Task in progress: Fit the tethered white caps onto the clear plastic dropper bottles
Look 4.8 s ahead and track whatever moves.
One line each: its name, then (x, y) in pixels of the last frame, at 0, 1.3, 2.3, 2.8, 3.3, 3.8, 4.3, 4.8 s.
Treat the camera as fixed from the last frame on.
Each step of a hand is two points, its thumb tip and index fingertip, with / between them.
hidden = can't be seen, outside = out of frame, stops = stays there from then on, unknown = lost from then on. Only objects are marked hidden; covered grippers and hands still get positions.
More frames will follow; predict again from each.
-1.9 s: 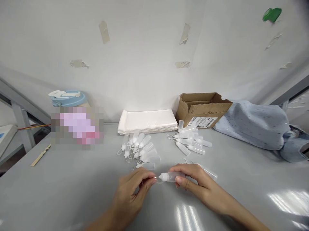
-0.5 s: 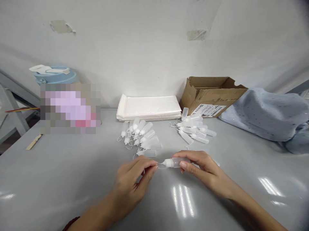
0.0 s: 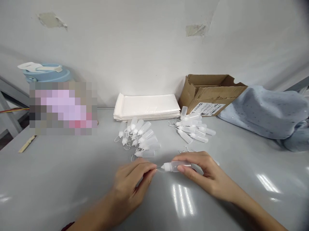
clear dropper bottle with white cap: (175, 166) (172, 165) (171, 166) (171, 168) (172, 170) (174, 171) (172, 168) (137, 127)
left hand: (152, 171)/(158, 170) (151, 168)/(156, 170) (152, 171)/(156, 169) (151, 171)/(157, 173) (154, 173)/(157, 172) (153, 174)/(158, 176) (152, 171)/(158, 173) (131, 140)/(130, 133)
right hand: (177, 167)/(172, 172) (174, 167)/(164, 165) (174, 168)/(164, 163) (174, 170)/(163, 165) (175, 173)/(163, 167) (177, 169)/(166, 171) (174, 168)/(164, 167) (198, 154)/(203, 159)

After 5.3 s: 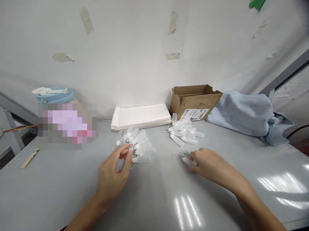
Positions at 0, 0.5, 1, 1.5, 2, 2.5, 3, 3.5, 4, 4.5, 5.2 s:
clear dropper bottle with white cap: (191, 162) (171, 167) (167, 167) (166, 168) (166, 169) (166, 171) (163, 167) (163, 168) (166, 166) (165, 168) (164, 172)
left hand: (130, 152)/(131, 146) (147, 170)/(152, 161) (144, 164)/(149, 164) (147, 167)/(149, 171) (147, 169)/(150, 172) (148, 169)/(150, 174) (145, 167)/(150, 171) (144, 171)/(151, 171) (144, 170)/(149, 165) (149, 173)/(153, 174) (151, 174)/(152, 185)
right hand: (193, 166)/(194, 168) (169, 170)/(168, 168) (165, 171)/(161, 163) (166, 173)/(161, 165) (166, 175)/(161, 166) (168, 175)/(161, 168) (167, 172)/(160, 164) (168, 172)/(160, 162) (168, 171)/(162, 161) (168, 172)/(161, 166) (167, 174)/(161, 167)

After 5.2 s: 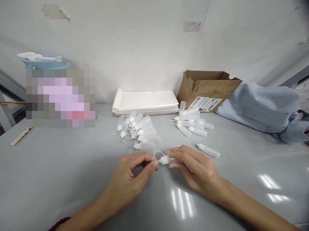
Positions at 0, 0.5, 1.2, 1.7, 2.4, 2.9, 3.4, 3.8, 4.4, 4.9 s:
clear dropper bottle with white cap: (172, 160) (171, 159) (171, 163) (154, 134) hidden hidden hidden hidden hidden hidden
clear dropper bottle with white cap: (209, 151) (209, 151) (209, 151) (206, 152) (203, 153) (177, 162) (176, 160) (175, 160) (173, 163) (173, 163)
left hand: (156, 161)/(157, 173) (152, 153)/(153, 169) (156, 161)/(153, 176) (140, 139)/(139, 153) (146, 155)/(149, 151) (153, 159)/(154, 153) (152, 157)/(152, 164) (155, 156)/(154, 169) (155, 155)/(156, 167) (155, 156)/(157, 168)
right hand: (175, 163)/(168, 155) (173, 164)/(167, 154) (172, 166)/(165, 160) (182, 151)/(180, 137) (203, 154)/(211, 159) (177, 167)/(174, 163) (179, 163)/(170, 159) (176, 164)/(169, 158) (174, 168)/(168, 161) (176, 167)/(168, 162)

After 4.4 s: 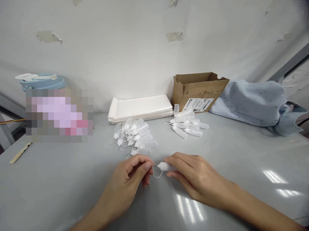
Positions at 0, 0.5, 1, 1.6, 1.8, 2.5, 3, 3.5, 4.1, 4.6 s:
clear dropper bottle with white cap: (168, 167) (168, 166) (169, 168) (169, 169) (169, 171) (167, 169) (167, 170) (169, 167) (166, 171) (141, 139)
left hand: (151, 160)/(153, 173) (151, 161)/(154, 174) (150, 162)/(153, 174) (152, 165)/(153, 177) (152, 168)/(153, 179) (153, 167)/(154, 177) (154, 169)/(156, 181) (150, 162)/(151, 175) (154, 171)/(153, 183) (124, 150)/(123, 160)
right hand: (170, 172)/(164, 165) (171, 171)/(164, 166) (172, 174)/(166, 168) (174, 175)/(166, 170) (173, 175)/(165, 172) (172, 174)/(165, 169) (171, 174)/(164, 173) (172, 174)/(164, 166) (170, 175)/(163, 172) (171, 158)/(167, 142)

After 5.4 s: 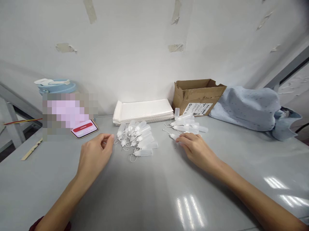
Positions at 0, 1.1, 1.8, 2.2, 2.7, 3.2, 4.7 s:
clear dropper bottle with white cap: (177, 139) (167, 150) (165, 158) (164, 158) (165, 161) (165, 166) (167, 166)
left hand: (113, 136)/(114, 141) (141, 157)/(143, 160) (145, 161)/(151, 162) (145, 161)/(151, 163) (145, 166)/(152, 166) (148, 168)/(156, 172) (152, 169)/(153, 180)
right hand: (183, 141)/(176, 143) (178, 155)/(175, 159) (174, 160)/(172, 163) (174, 162)/(172, 165) (174, 163)/(172, 168) (172, 168)/(169, 174) (174, 170)/(178, 177)

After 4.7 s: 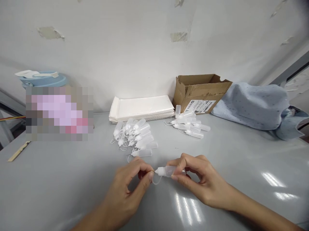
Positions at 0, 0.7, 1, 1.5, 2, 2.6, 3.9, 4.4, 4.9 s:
clear dropper bottle with white cap: (168, 171) (167, 168) (167, 169) (123, 125) (120, 125) stops
clear dropper bottle with white cap: (195, 133) (195, 133) (195, 133) (194, 134) (193, 134) (191, 136) (172, 171) (170, 173) (170, 172)
left hand: (151, 173)/(152, 185) (148, 167)/(148, 178) (151, 169)/(149, 183) (115, 139)/(116, 146) (117, 134)/(117, 140) (138, 154)/(134, 172) (146, 163)/(148, 170) (151, 169)/(152, 179) (152, 171)/(151, 182)
right hand: (175, 174)/(180, 182) (176, 172)/(179, 179) (176, 171)/(177, 182) (185, 141)/(182, 136) (190, 135)/(187, 130) (187, 136)/(185, 129) (169, 174)/(163, 170) (168, 178)/(162, 174) (168, 174)/(162, 173)

